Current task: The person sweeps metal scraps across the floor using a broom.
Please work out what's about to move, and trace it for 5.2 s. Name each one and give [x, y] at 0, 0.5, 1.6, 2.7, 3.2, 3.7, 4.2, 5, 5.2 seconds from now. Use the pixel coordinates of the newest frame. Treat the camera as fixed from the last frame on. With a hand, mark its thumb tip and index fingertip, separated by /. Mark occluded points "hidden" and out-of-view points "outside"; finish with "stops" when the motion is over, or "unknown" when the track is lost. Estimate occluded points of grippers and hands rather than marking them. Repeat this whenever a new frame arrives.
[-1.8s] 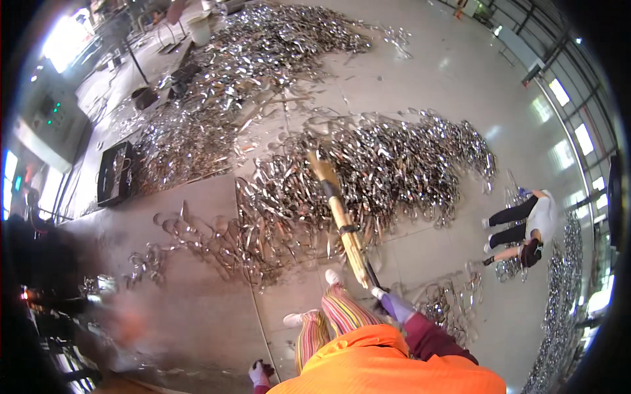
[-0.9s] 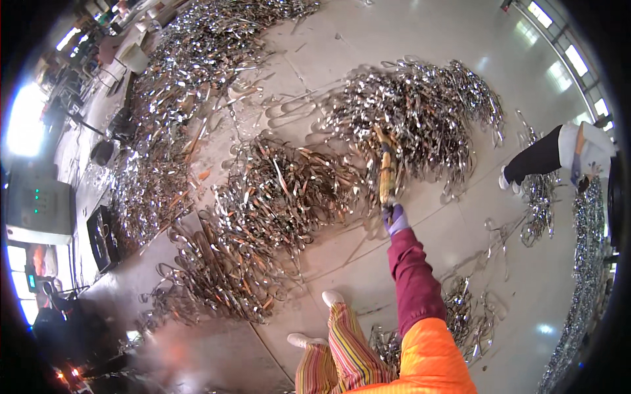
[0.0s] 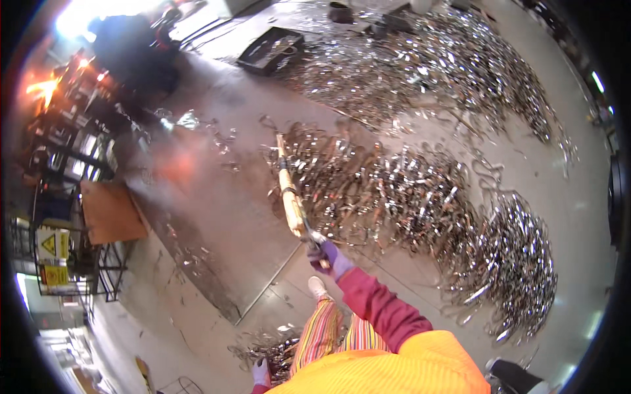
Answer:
straw broom: [290, 195] [293, 196] [446, 232] [300, 372] outside outside [356, 382] [258, 220] [278, 203]
pile of metal scraps: [434, 212] [388, 202] [512, 260] [515, 341] stops
pile of metal scraps: [274, 353] [274, 353] [274, 353] outside outside outside outside hidden hidden
left hand: [265, 360]/[268, 360] [267, 371]/[272, 372] [321, 384]/[324, 382] [469, 367]/[468, 364] [494, 356]/[493, 353] [499, 348]/[498, 346] outside/[447, 393] [296, 379]/[299, 376] [255, 352]/[258, 351]
right hand: [314, 236]/[304, 241] [315, 215]/[316, 219] [445, 229]/[442, 229] [335, 359]/[340, 358] outside/[404, 393] outside [406, 356]/[404, 350] [287, 244]/[291, 248] [313, 240]/[315, 245]

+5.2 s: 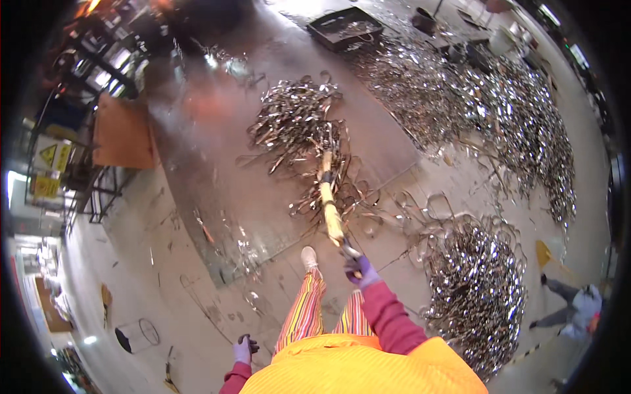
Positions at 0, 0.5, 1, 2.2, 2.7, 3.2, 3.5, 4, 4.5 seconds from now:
straw broom: [328, 202] [431, 256] [258, 97] [435, 264] [326, 302] [291, 343] [315, 350] [381, 318] [411, 275]
pile of metal scraps: [475, 291] [478, 284] [426, 187] [484, 291] [471, 313] stops
left hand: [247, 336]/[250, 335] [251, 292]/[254, 290] [217, 274]/[221, 274] [263, 316]/[266, 314] [282, 368]/[285, 367] [282, 382]/[288, 382] [281, 380]/[285, 379] [303, 359]/[304, 359] [304, 324]/[305, 321]
right hand: [352, 251]/[352, 256] [428, 290]/[428, 296] [274, 136]/[279, 144] [421, 297]/[420, 302] [363, 336]/[355, 343] [335, 376]/[322, 383] [349, 384]/[337, 390] [403, 362]/[390, 370] [423, 323]/[408, 329]

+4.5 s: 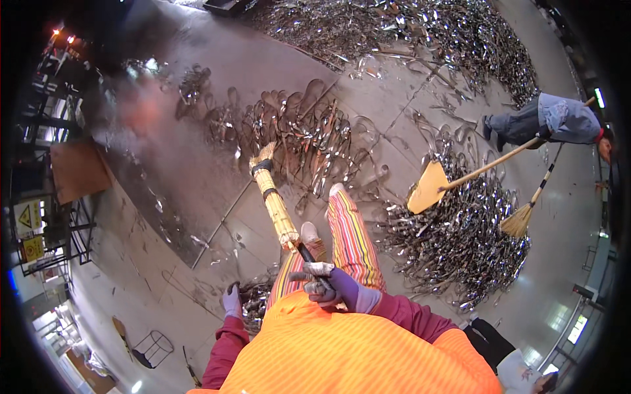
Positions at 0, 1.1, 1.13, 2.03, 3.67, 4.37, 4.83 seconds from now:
straw broom: [276, 207] [220, 117] [221, 121] hidden [357, 273] [306, 287] [172, 258]
left hand: [234, 285]/[237, 282] [272, 341]/[278, 341] [274, 340]/[279, 341] [319, 318]/[321, 315] [366, 352]/[365, 349] [359, 351]/[358, 348] [393, 334]/[393, 331]
right hand: [312, 267]/[295, 276] [230, 139]/[233, 143] [235, 136]/[238, 140] [464, 207]/[462, 207] [378, 269]/[380, 268] [336, 287]/[331, 289] [208, 251]/[211, 252]

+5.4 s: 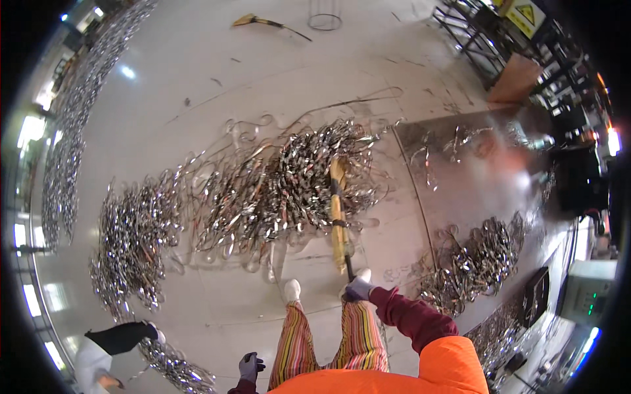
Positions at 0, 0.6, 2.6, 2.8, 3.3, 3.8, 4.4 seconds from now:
straw broom: [338, 217] [210, 263] [549, 246] [542, 265] [478, 314] [392, 367] [520, 304]
pile of metal scraps: [291, 187] [149, 239] hidden hidden hidden hidden hidden
pile of metal scraps: [475, 264] [475, 264] [514, 263] [508, 282] [501, 310] [512, 302] [544, 275]
left hand: [253, 356]/[255, 355] [227, 367]/[230, 365] [460, 152]/[453, 153] [459, 156]/[452, 156] [467, 196]/[461, 197] [471, 205]/[466, 205] [461, 164]/[457, 166]
right hand: [349, 295]/[353, 294] [256, 305]/[252, 306] [543, 245]/[543, 244] [534, 260]/[533, 259] [451, 324]/[450, 323] [366, 373]/[366, 373] [505, 295]/[503, 295]

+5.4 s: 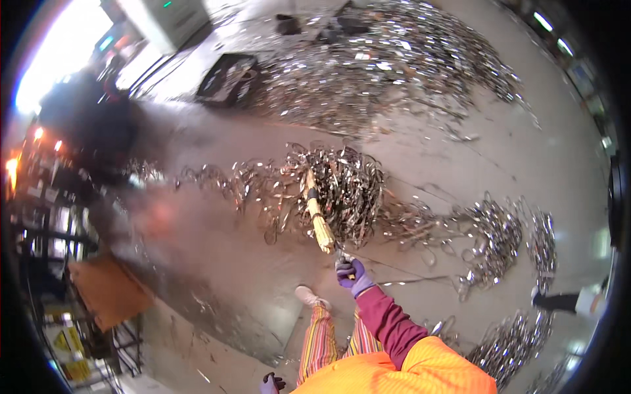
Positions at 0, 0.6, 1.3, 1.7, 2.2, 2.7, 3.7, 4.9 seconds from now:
straw broom: [318, 219] [492, 249] [451, 236] [274, 247] [387, 266] [361, 241] [284, 371] [451, 387]
pile of metal scraps: [335, 192] [495, 233] [513, 244] [513, 244] [513, 244] hidden hidden hidden
pile of metal scraps: hidden hidden hidden [293, 376] [293, 376] [293, 376] [293, 376] outside
left hand: [271, 376]/[275, 373] [311, 343]/[312, 342] [310, 354]/[311, 352] [286, 380]/[287, 377] [275, 366]/[279, 364] [308, 384]/[310, 382] [458, 352]/[458, 349] [513, 330]/[511, 328]
right hand: [346, 254]/[345, 258] [493, 267]/[492, 268] [437, 289]/[438, 295] [318, 279]/[322, 286] [432, 292]/[430, 293] [365, 240]/[363, 240] [306, 349]/[308, 345] [455, 361]/[454, 359]

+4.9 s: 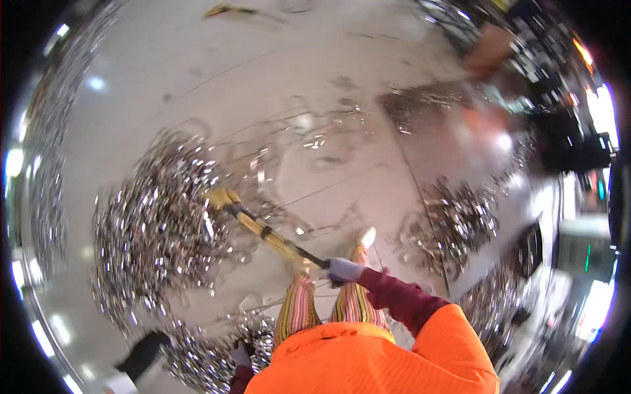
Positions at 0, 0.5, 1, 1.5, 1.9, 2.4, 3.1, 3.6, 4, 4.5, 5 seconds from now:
straw broom: [264, 231] [472, 240] [456, 280] [356, 353] [493, 266] [542, 187] [528, 207] [490, 279] [416, 338] [515, 241] [485, 237]
pile of metal scraps: [163, 227] [251, 210] hidden hidden hidden hidden hidden hidden hidden hidden hidden
pile of metal scraps: [454, 225] [454, 225] [454, 225] [454, 225] [454, 225] [539, 218] [532, 220] [495, 293] [399, 376] [401, 355] [401, 355]
left hand: [240, 341]/[242, 338] [320, 226]/[320, 227] [393, 159]/[387, 162] [435, 152]/[430, 154] [406, 126]/[401, 128] [399, 128]/[392, 130] [441, 112]/[435, 113] [446, 125]/[441, 126] [450, 150]/[446, 151] [410, 116]/[407, 118] [412, 122]/[408, 123]
right hand: [330, 273]/[329, 272] [447, 302]/[444, 306] [424, 343]/[417, 349] [339, 340]/[337, 342] [471, 282]/[470, 280] [530, 185]/[529, 187] [517, 213]/[518, 212] [475, 286]/[475, 284] [406, 336]/[406, 334] [496, 250]/[497, 244] [466, 259]/[463, 254]

